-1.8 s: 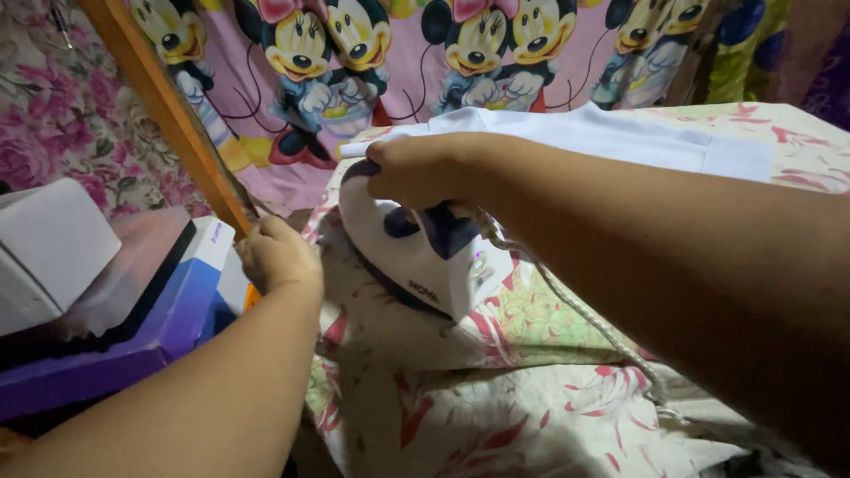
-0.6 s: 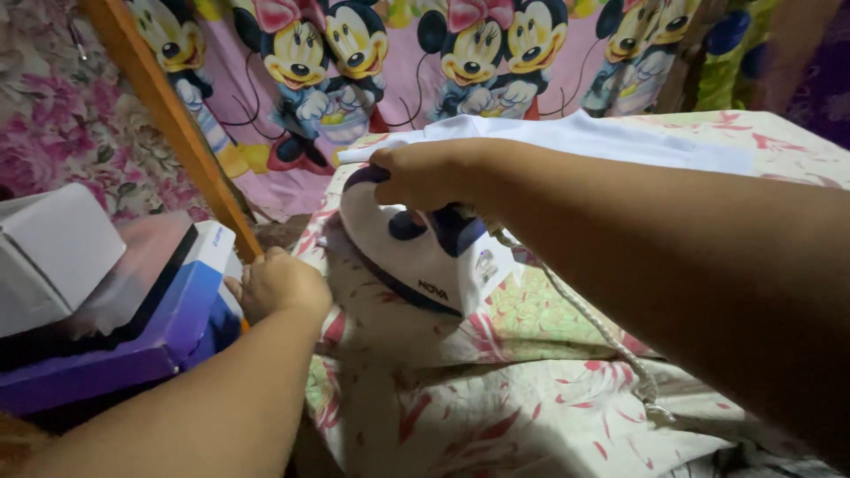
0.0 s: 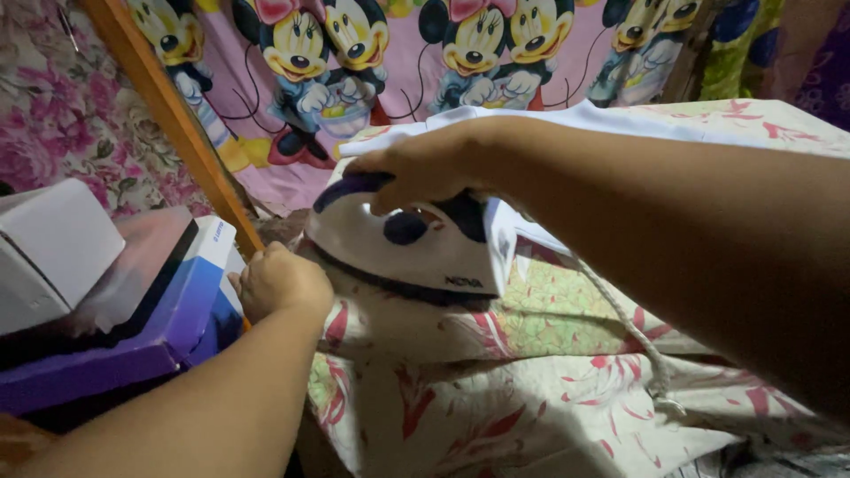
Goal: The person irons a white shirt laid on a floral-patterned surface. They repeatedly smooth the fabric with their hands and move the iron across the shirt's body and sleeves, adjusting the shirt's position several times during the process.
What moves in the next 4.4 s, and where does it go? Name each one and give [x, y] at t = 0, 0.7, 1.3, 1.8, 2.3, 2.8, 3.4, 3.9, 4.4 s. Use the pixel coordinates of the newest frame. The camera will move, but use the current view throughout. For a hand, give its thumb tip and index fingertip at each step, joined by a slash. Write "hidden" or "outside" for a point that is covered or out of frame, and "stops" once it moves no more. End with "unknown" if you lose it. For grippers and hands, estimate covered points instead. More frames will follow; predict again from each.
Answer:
white and purple Nova clothes iron: [417, 244] [399, 246] [416, 257] [415, 258] [429, 264] [415, 248] [430, 244] [408, 222] [461, 271]
left hand: [289, 259]/[284, 255] [279, 259]/[284, 261] [282, 262]/[281, 260] [282, 262]/[278, 259] [276, 260]/[272, 254] [313, 246]/[310, 239] [311, 248]/[305, 239] stops
right hand: [374, 216]/[344, 176] [374, 205]/[360, 186] [374, 224]/[353, 190] [374, 223]/[364, 197] [389, 217]/[393, 189] [392, 198]/[392, 199] [419, 189]/[417, 191] [391, 170]/[392, 171] [433, 215]/[430, 208]

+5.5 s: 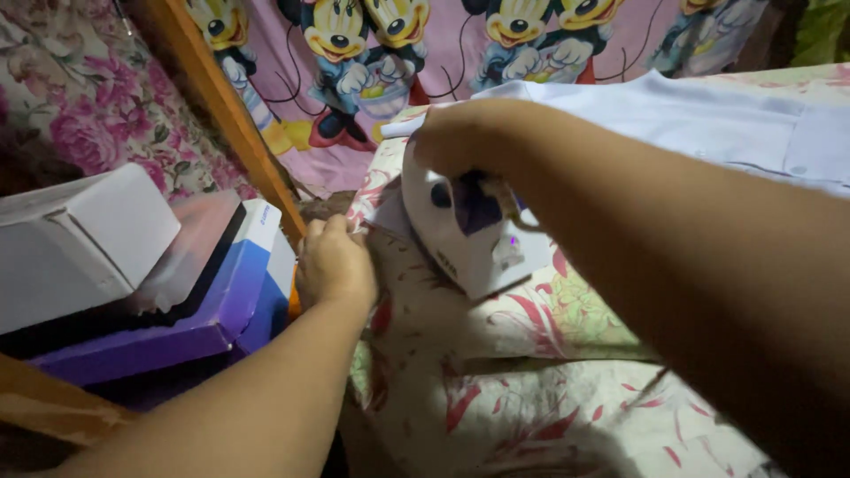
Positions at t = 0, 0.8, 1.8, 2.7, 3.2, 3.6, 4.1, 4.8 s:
white and purple Nova clothes iron: [467, 222] [469, 221] [496, 239] [463, 218] [441, 229] [430, 229] [493, 271] [565, 283]
left hand: [358, 233]/[348, 228] [359, 234]/[350, 231] [361, 238]/[352, 232] [349, 242]/[339, 231] [331, 243]/[330, 239] [328, 242]/[329, 236] [333, 238]/[330, 239] [337, 237]/[329, 241]
right hand: [514, 239]/[514, 227] [441, 163]/[454, 150] [465, 192]/[479, 176] [418, 184]/[408, 153] [398, 192]/[398, 165] [404, 187]/[398, 176] [446, 217]/[453, 188] [515, 228]/[510, 185]

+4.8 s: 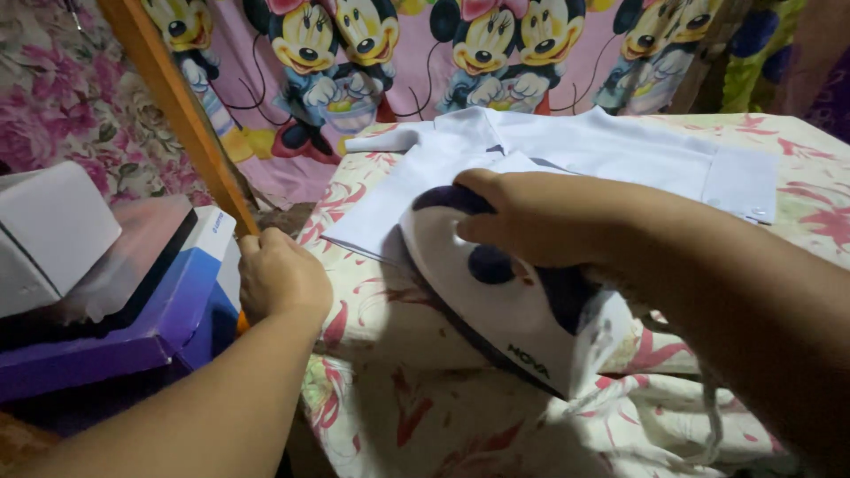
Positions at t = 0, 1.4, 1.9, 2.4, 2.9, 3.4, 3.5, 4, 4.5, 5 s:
white and purple Nova clothes iron: [505, 285] [415, 309] [413, 261] [411, 252] [422, 222] [478, 282] [490, 296] [439, 240] [404, 224] [415, 257]
left hand: [288, 240]/[281, 245] [294, 244]/[294, 243] [298, 245]/[295, 245] [305, 245]/[296, 239] [317, 264]/[317, 210] [330, 238]/[313, 226] [327, 238]/[311, 232] [326, 242]/[311, 235] [312, 243]/[305, 230] [313, 242]/[305, 237]
right hand: [458, 232]/[457, 193] [428, 223]/[424, 218] [397, 214]/[389, 210] [368, 208]/[374, 190] [393, 176]/[397, 175] [436, 224]/[450, 201] [440, 231]/[463, 202] [421, 192]/[415, 190] [359, 181]/[371, 165] [367, 214]/[372, 187]

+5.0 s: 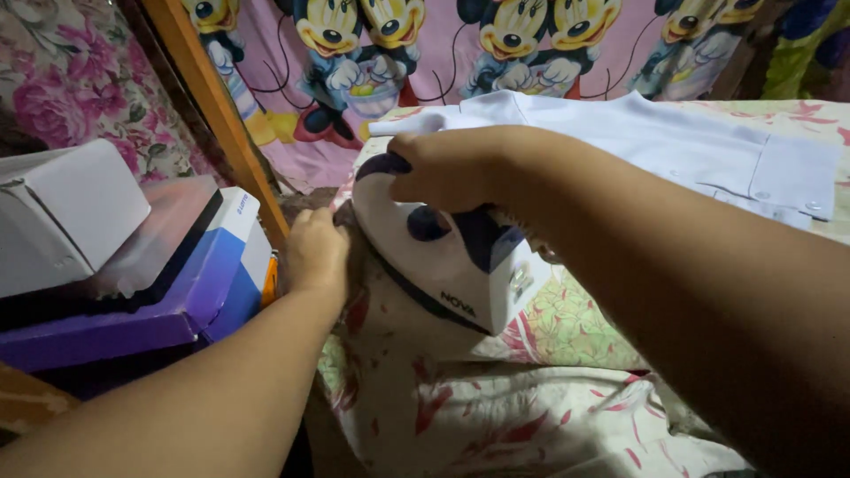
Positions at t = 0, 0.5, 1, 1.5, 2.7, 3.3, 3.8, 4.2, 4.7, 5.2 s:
white and purple Nova clothes iron: [444, 242] [417, 215] [456, 248] [448, 221] [424, 220] [483, 249] [490, 254] [469, 226] [482, 241] [475, 234]
left hand: [337, 223]/[329, 218] [317, 211]/[328, 223] [336, 223]/[330, 224] [325, 212]/[333, 218] [315, 210]/[325, 219] [342, 219]/[335, 217] [341, 223]/[335, 218] [332, 224]/[326, 222] [334, 226]/[329, 224] [338, 229]/[329, 227]
right hand: [398, 196]/[401, 168] [401, 172]/[388, 171] [414, 193]/[422, 168] [399, 163]/[420, 149] [392, 177]/[391, 166] [463, 210]/[459, 194] [476, 210]/[462, 191] [435, 163]/[446, 141] [459, 177]/[466, 156] [438, 173]/[449, 146]

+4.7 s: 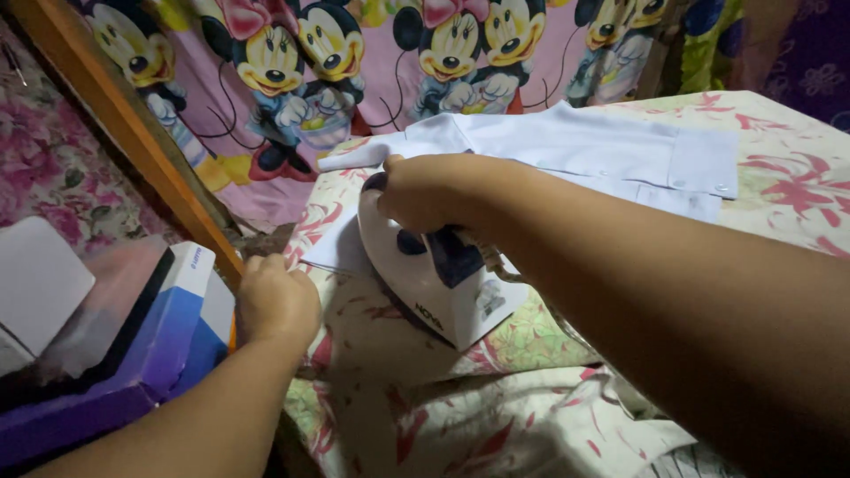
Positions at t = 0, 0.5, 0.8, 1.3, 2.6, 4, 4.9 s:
white and purple Nova clothes iron: [432, 262] [425, 256] [420, 259] [490, 169] [476, 178] [445, 188] [505, 203]
left hand: [288, 269]/[284, 268] [291, 272]/[284, 271] [289, 270]/[283, 270] [290, 255]/[286, 271] [366, 170]/[362, 170] [318, 253]/[290, 256] [314, 251]/[290, 253]
right hand: [397, 205]/[404, 183] [378, 204]/[387, 176] [377, 211]/[381, 186] [461, 105]/[460, 90] [449, 151]/[428, 127] [415, 164]/[393, 138] [465, 172]/[456, 142]

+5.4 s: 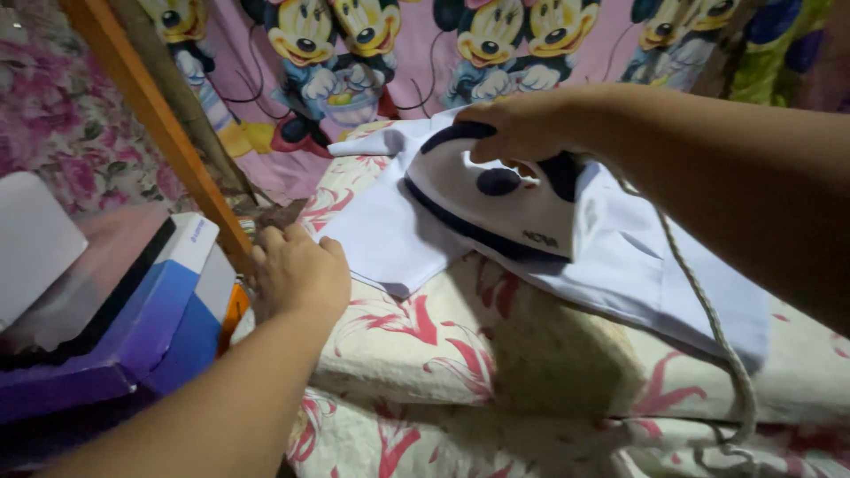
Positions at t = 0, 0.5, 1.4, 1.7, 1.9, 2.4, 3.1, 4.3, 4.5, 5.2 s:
white and purple Nova clothes iron: [499, 198] [484, 180] [591, 213] [559, 197] [586, 208] [546, 184] [558, 198] [522, 199] [537, 214] [463, 187]
right hand: [469, 162]/[458, 132] [456, 146]/[449, 120] [559, 168]/[557, 137] [536, 155]/[534, 120] [555, 164]/[553, 126] [515, 141]/[515, 116] [526, 150]/[523, 126] [494, 159]/[488, 130] [499, 180]/[488, 141] [438, 148]/[430, 115]

